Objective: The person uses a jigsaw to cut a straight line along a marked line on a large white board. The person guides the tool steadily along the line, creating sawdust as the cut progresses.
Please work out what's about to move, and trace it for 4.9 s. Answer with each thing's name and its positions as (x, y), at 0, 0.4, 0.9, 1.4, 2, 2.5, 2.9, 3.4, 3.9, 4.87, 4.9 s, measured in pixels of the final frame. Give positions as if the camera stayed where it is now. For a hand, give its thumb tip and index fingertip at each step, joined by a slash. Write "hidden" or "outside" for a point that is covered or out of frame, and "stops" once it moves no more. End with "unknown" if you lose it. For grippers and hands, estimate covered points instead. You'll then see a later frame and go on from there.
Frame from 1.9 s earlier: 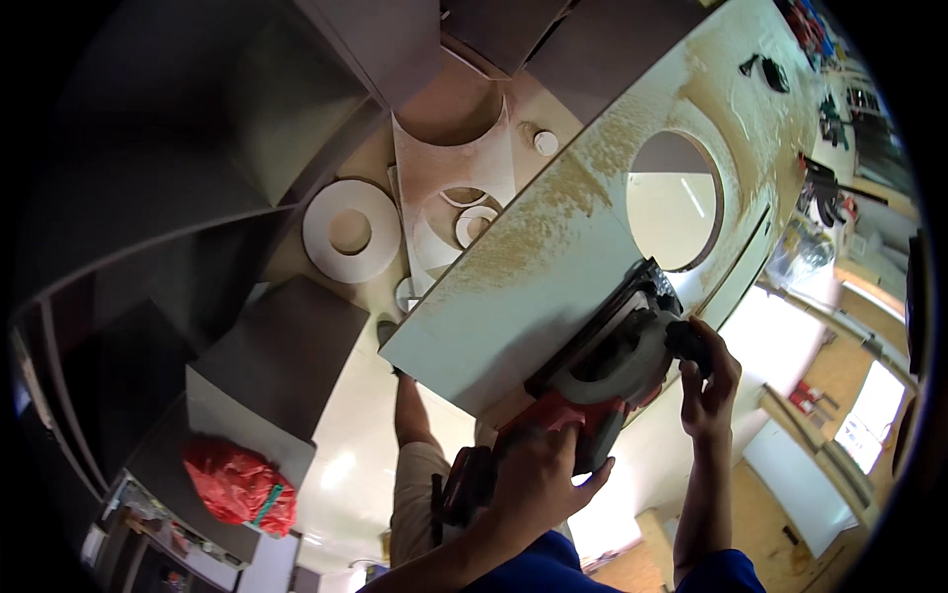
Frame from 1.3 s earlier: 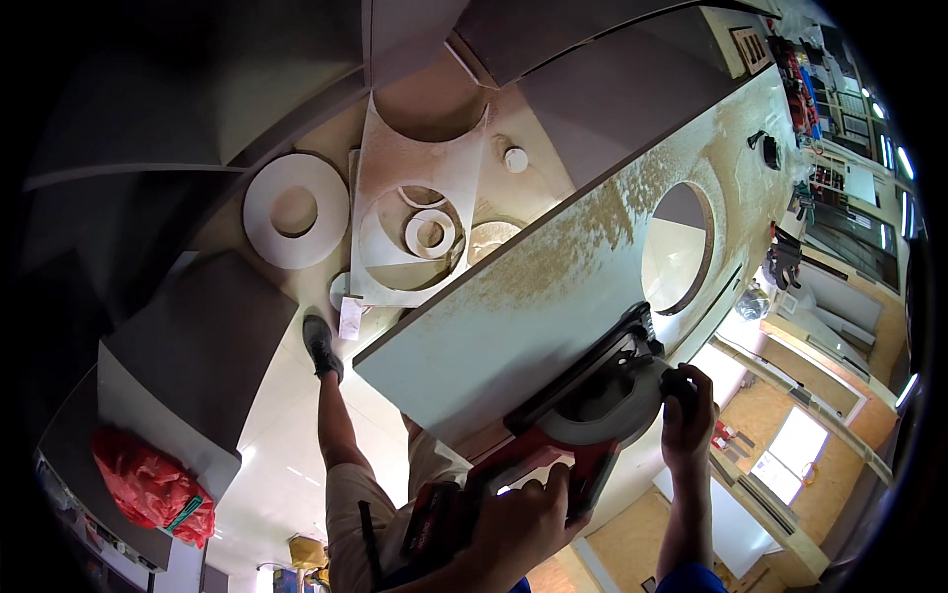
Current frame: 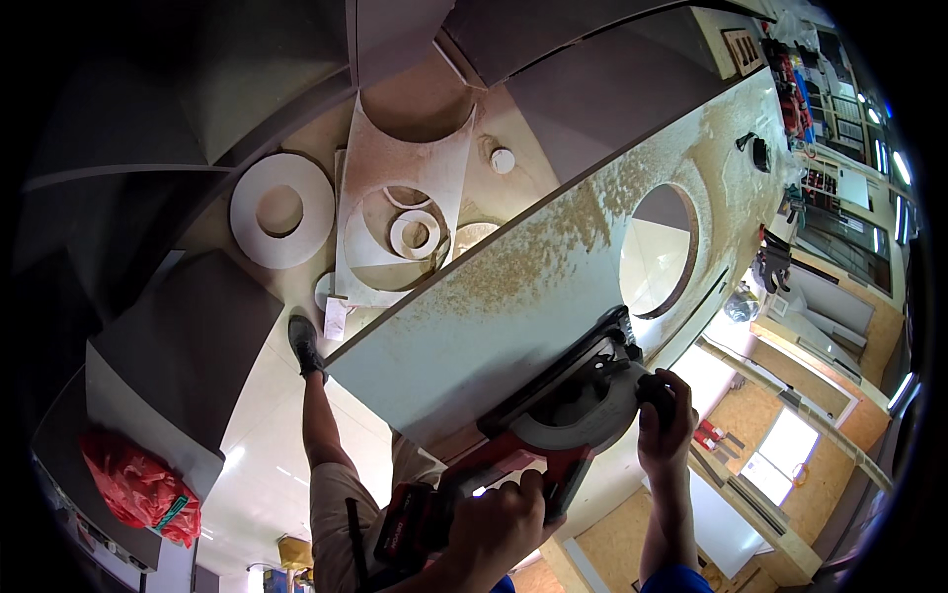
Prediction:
left hand: (561, 511)/(530, 491) (561, 514)/(529, 494) (563, 510)/(530, 495) (565, 508)/(531, 493) (567, 511)/(534, 492) (559, 501)/(541, 471) (568, 510)/(536, 486) (563, 505)/(536, 483) (564, 498)/(546, 469) stops

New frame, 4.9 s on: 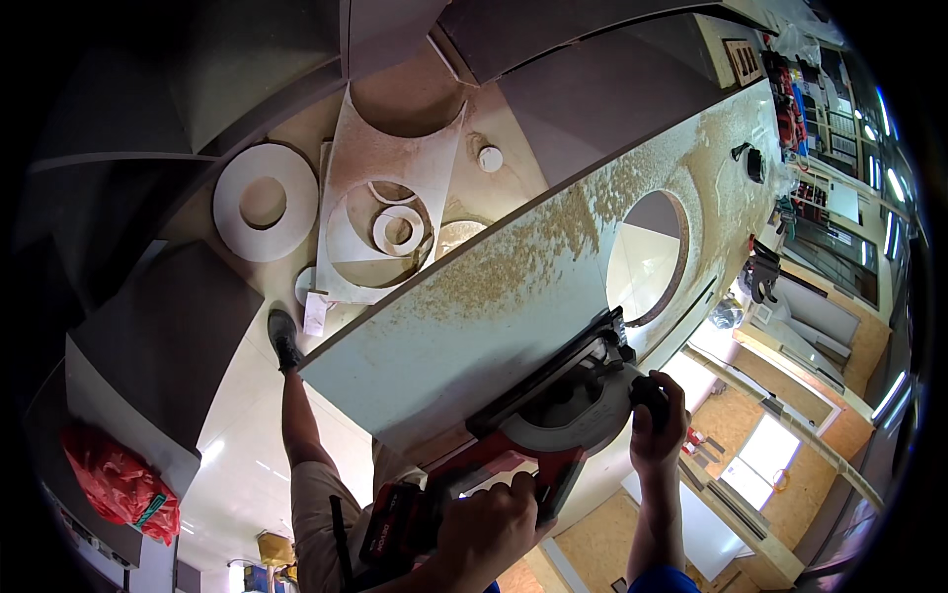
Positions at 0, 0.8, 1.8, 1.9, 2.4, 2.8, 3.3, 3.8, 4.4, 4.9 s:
red and black cordless circular saw: (524, 439) (526, 437) (530, 434) (530, 434) (532, 433) (534, 432) (535, 431) (538, 429) stops
left hand: (548, 505)/(531, 472) (552, 504)/(535, 470) (554, 507)/(537, 468) (554, 507)/(537, 468) (560, 512)/(526, 495) (562, 510)/(528, 494) (563, 509)/(528, 492) (566, 506)/(530, 491) stops

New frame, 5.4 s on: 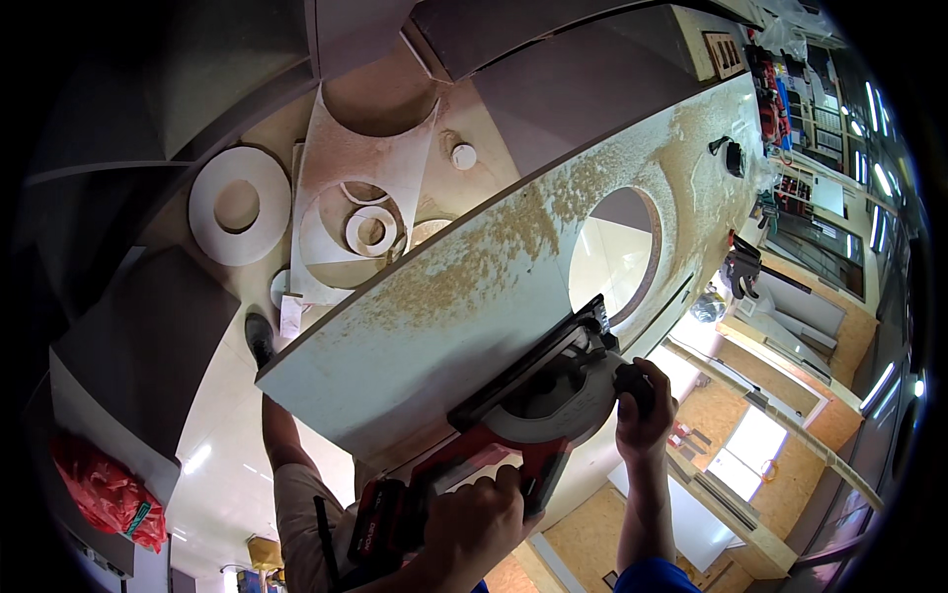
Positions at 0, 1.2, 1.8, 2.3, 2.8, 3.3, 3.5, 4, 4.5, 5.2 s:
red and black cordless circular saw: (508, 430) (511, 428) (513, 427) (515, 426) (513, 424) (489, 436) (480, 443) (430, 476) (307, 526) (133, 464)
left hand: (539, 506)/(502, 492) (539, 507)/(505, 488) (546, 505)/(507, 493) (547, 499)/(509, 489) (540, 500)/(508, 466) (497, 504)/(464, 487) (469, 512)/(439, 498) (403, 554)/(389, 505) (305, 575)/(276, 540) (131, 528)/(110, 489)
right hand: (620, 395)/(636, 359) (622, 393)/(639, 356) (624, 393)/(640, 355) (620, 387)/(642, 351) (614, 383)/(637, 350) (562, 413)/(590, 375) (534, 433)/(568, 393) (455, 479)/(483, 443) (311, 557)/(317, 518) (292, 524)/(316, 478)

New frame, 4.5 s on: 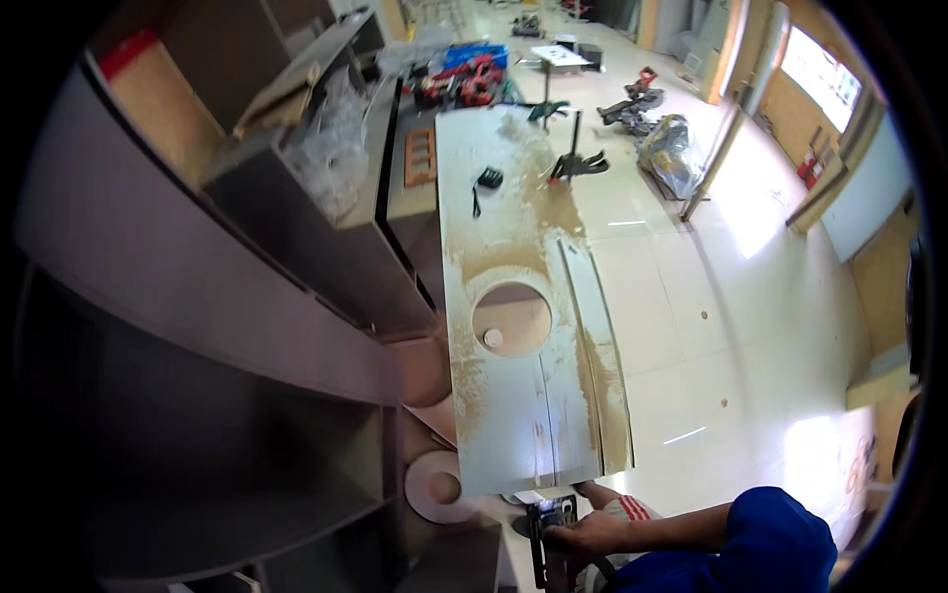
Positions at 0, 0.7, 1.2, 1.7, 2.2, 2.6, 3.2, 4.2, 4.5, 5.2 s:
red and black cordless circular saw: (554, 546) (445, 570) (406, 580) (415, 548) (438, 558) (430, 537) (424, 529) (419, 536) (428, 518) (416, 520)
left hand: (579, 579)/(561, 577) outside outside (419, 577)/(418, 581) (438, 583)/(432, 583) (436, 567)/(434, 571) (430, 563)/(429, 568) (426, 559)/(418, 562) (425, 553)/(419, 552) (422, 538)/(418, 543)
right hand: (562, 559)/(547, 534) (540, 547)/(534, 517) (650, 528)/(656, 531) (589, 540)/(588, 525) (634, 565)/(645, 558) (636, 577)/(647, 567) (629, 561)/(645, 552) (633, 575)/(626, 581) (623, 566)/(619, 569) (612, 516)/(610, 502)

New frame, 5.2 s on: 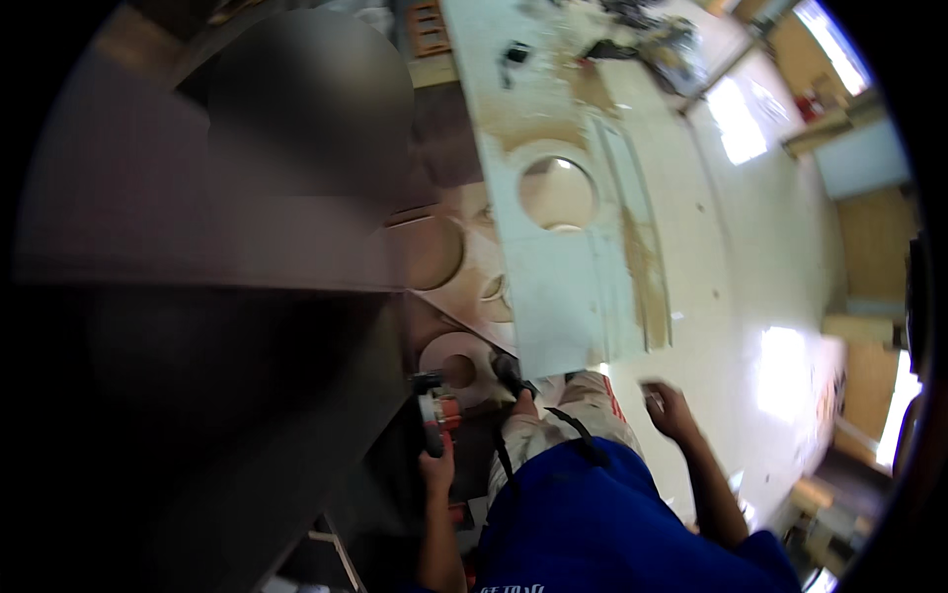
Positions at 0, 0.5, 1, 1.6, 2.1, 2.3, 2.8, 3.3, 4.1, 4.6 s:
red and black cordless circular saw: (436, 418) (422, 410) (412, 405) (430, 297) (401, 287) (406, 282) (413, 272) (440, 262) (437, 258) (432, 266)
left hand: (446, 438)/(440, 443) (427, 445)/(413, 441) (402, 452)/(392, 451) (401, 338)/(395, 317) (363, 327)/(357, 321) (362, 317)/(356, 313) (366, 301)/(359, 296) (384, 297)/(380, 285) (383, 292)/(385, 276) (366, 296)/(365, 280)
right hand: (648, 400)/(644, 385) outside/(520, 589) (659, 423)/(652, 408) (551, 384)/(548, 369) (545, 402)/(547, 387) (540, 391)/(539, 378) (488, 341)/(489, 326) (457, 280)/(471, 272) (446, 266)/(463, 284) (441, 259)/(455, 289)

